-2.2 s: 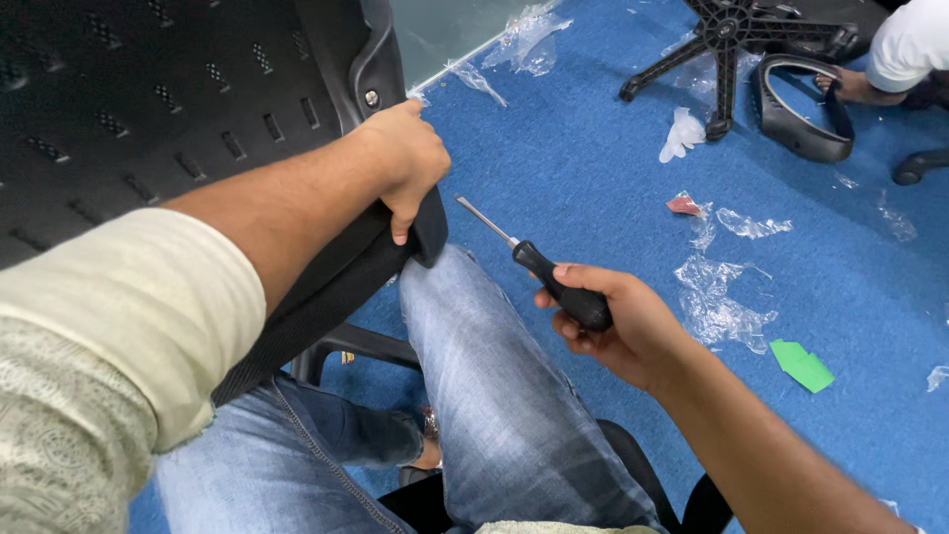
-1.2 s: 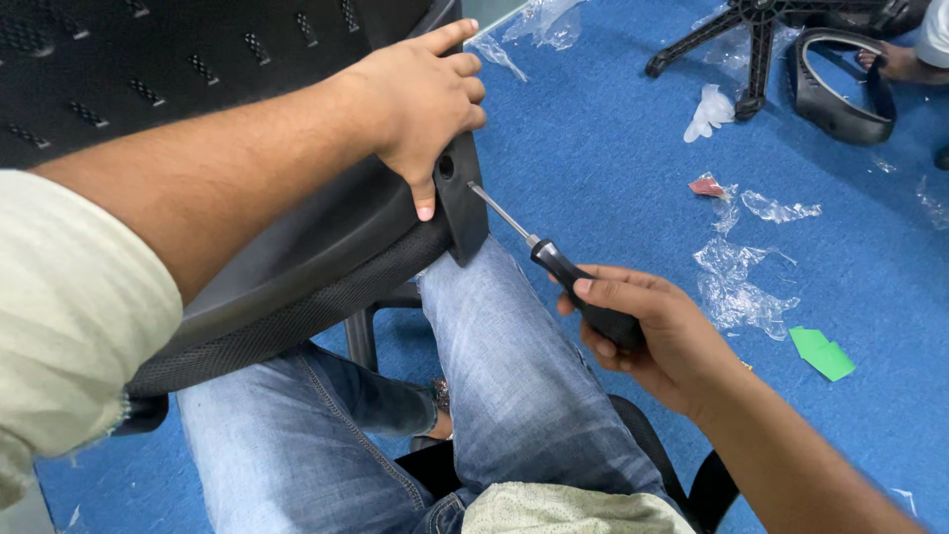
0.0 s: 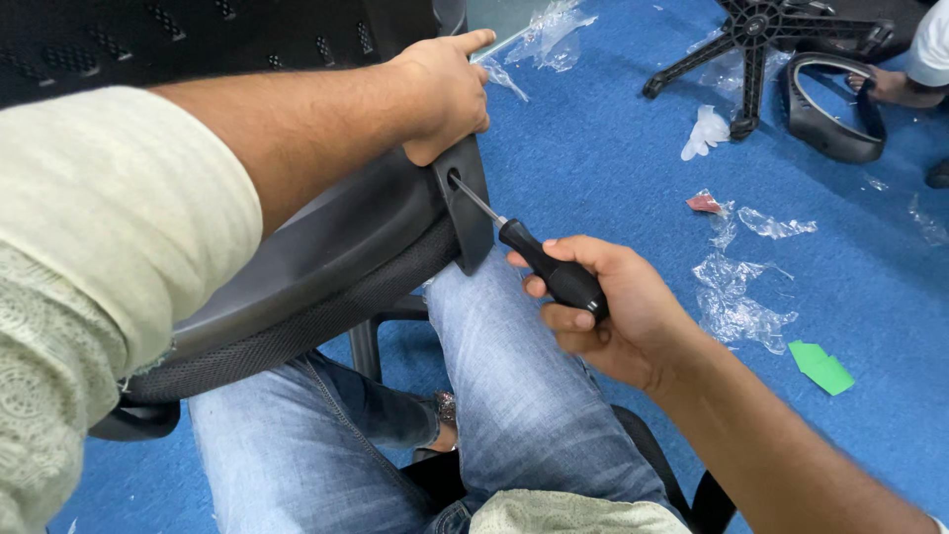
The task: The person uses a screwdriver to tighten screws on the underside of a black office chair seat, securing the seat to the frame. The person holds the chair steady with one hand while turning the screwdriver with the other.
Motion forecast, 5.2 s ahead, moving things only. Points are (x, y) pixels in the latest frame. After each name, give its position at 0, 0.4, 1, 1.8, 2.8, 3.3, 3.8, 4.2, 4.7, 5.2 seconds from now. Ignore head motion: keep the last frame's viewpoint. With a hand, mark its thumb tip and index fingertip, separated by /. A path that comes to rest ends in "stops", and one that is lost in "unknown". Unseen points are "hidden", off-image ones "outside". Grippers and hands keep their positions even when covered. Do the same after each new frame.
black-handled screwdriver: (529, 248) (537, 236) (539, 229) (531, 243) (524, 241) (521, 247) (529, 229) (516, 247) (512, 251) (512, 254)
left hand: (419, 136)/(459, 126) (429, 147)/(447, 142) (425, 147)/(434, 142) (431, 152)/(443, 143) stops
right hand: (560, 249)/(526, 265) (562, 227)/(532, 250) (548, 221)/(555, 247) (563, 240)/(525, 265) (543, 227)/(532, 250) (535, 230)/(492, 250) (526, 244)/(536, 249) (538, 252)/(522, 259) (512, 276)/(502, 274) (533, 248)/(500, 260)

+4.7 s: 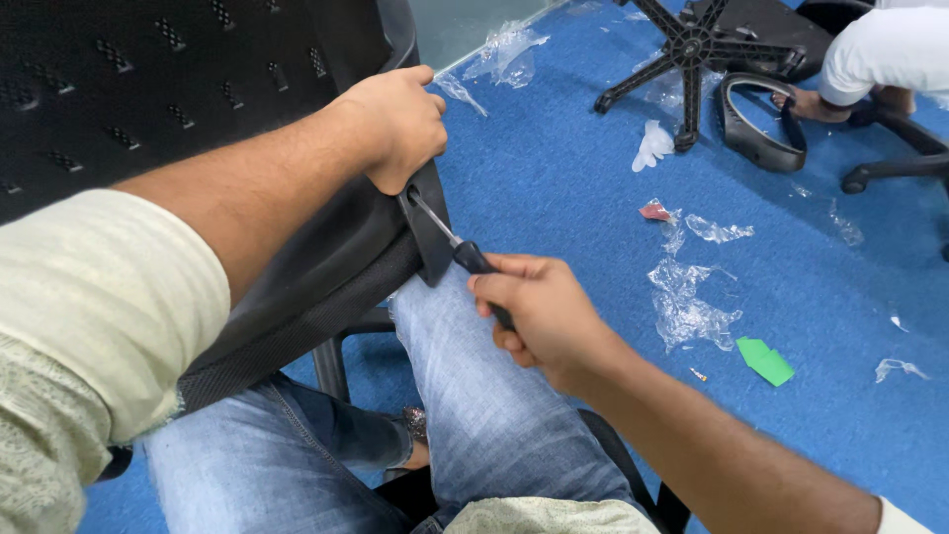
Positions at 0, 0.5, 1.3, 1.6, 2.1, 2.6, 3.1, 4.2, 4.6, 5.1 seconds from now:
black-handled screwdriver: (474, 263) (475, 265) (483, 255) (467, 275) (470, 271) (472, 268) (474, 242) (485, 230) (485, 252) (478, 261)
right hand: (475, 286)/(466, 285) (495, 259)/(463, 271) (487, 268)/(490, 283) (486, 269)/(457, 281) (482, 267)/(458, 282) (481, 262)/(462, 275) (484, 269)/(490, 253) (502, 259)/(491, 228) (516, 259)/(482, 238) (495, 259)/(481, 275)

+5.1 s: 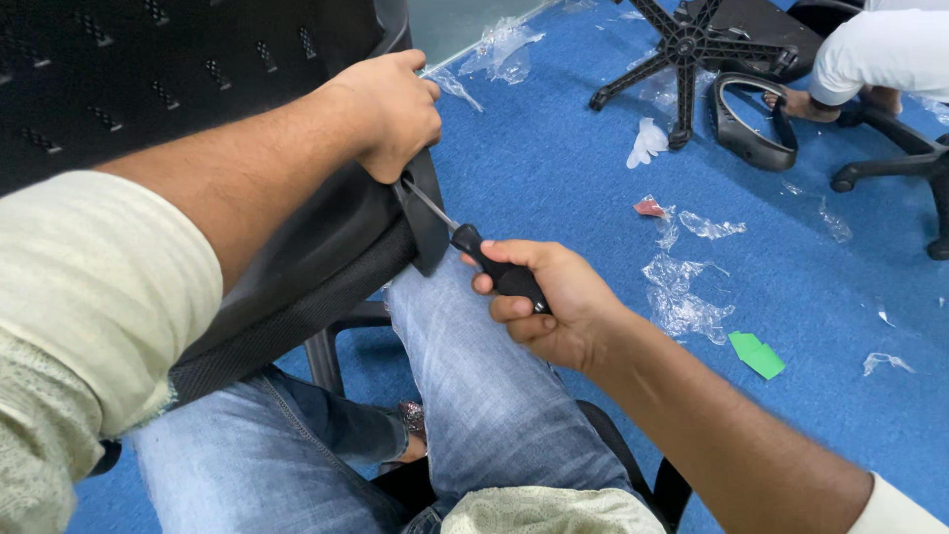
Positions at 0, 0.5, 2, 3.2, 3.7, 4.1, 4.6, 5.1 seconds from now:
right hand: (493, 246)/(478, 262) (495, 239)/(476, 267) (496, 234)/(489, 256) (476, 261)/(466, 228) (516, 252)/(481, 260) (495, 262)/(490, 218) (507, 241)/(476, 252) (496, 260)/(491, 225)

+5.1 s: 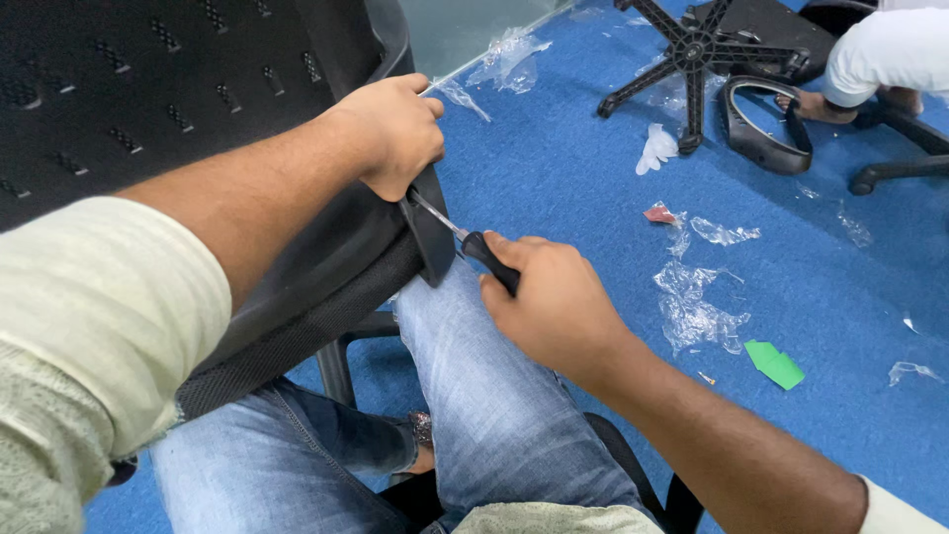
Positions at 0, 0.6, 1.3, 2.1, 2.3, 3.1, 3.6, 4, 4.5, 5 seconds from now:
right hand: (502, 275)/(497, 239) (490, 260)/(473, 279) (510, 268)/(484, 278) (532, 251)/(498, 236) (527, 252)/(486, 272) (529, 254)/(497, 243) (501, 273)/(493, 237) (519, 244)/(486, 242) (506, 254)/(487, 274) (509, 244)/(508, 279)

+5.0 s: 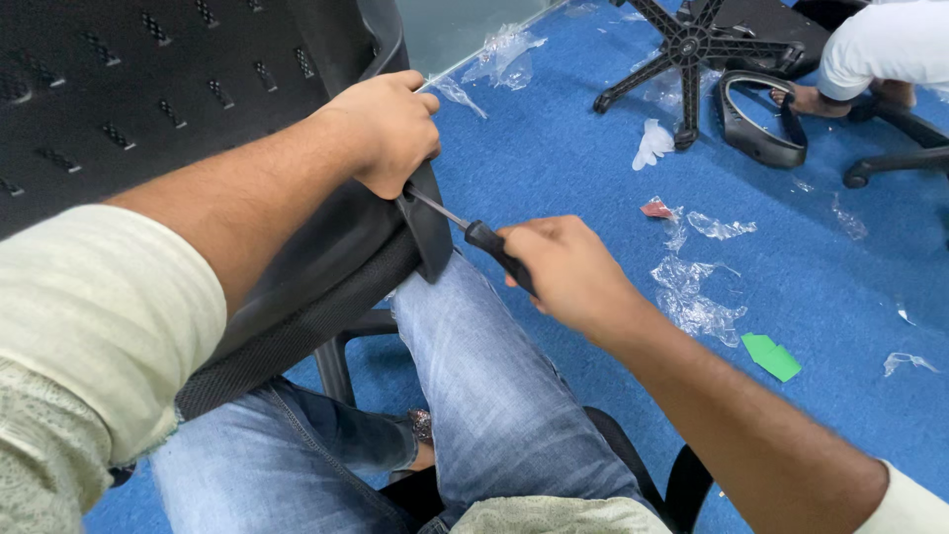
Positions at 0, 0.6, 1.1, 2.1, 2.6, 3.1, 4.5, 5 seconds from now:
black-handled screwdriver: (485, 239) (488, 239) (485, 246) (471, 247) (482, 250) (478, 255) stops
left hand: (391, 174)/(400, 165) (388, 173)/(398, 166) (390, 172)/(400, 164) (389, 173)/(400, 164) (388, 171)/(400, 163) (390, 172)/(403, 162) (390, 168)/(407, 162) (335, 104)/(350, 49)
right hand: (506, 237)/(505, 273) (510, 249)/(492, 240) (512, 243)/(471, 238) (493, 262)/(460, 245) (499, 245)/(487, 268) (503, 266)/(462, 246) (509, 254)/(477, 267) (508, 258)/(480, 270)

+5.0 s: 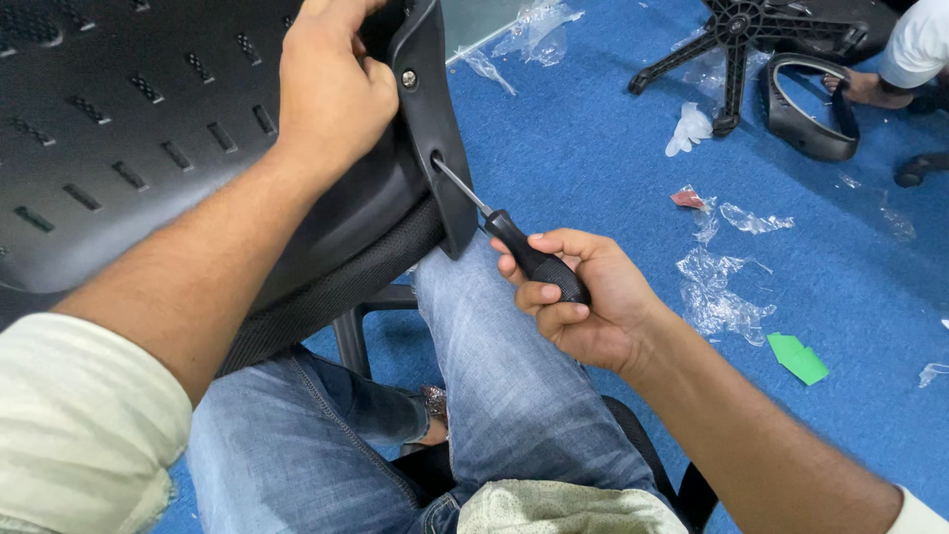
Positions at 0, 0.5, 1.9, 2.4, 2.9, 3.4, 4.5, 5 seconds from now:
black-handled screwdriver: (512, 237) (512, 236) (510, 223) (515, 214) (515, 212) (512, 215) (513, 213) (515, 220)
left hand: (366, 66)/(385, 7) (388, 51)/(393, 21) (393, 112)/outside (391, 105)/outside (389, 111)/outside (391, 113)/outside (389, 111)/outside (389, 114)/outside
right hand: (538, 238)/(507, 248) (539, 240)/(506, 249) (539, 224)/(500, 240) (547, 223)/(527, 218) (556, 219)/(527, 204) (528, 245)/(526, 202) (535, 234)/(524, 196) (544, 215)/(511, 231)

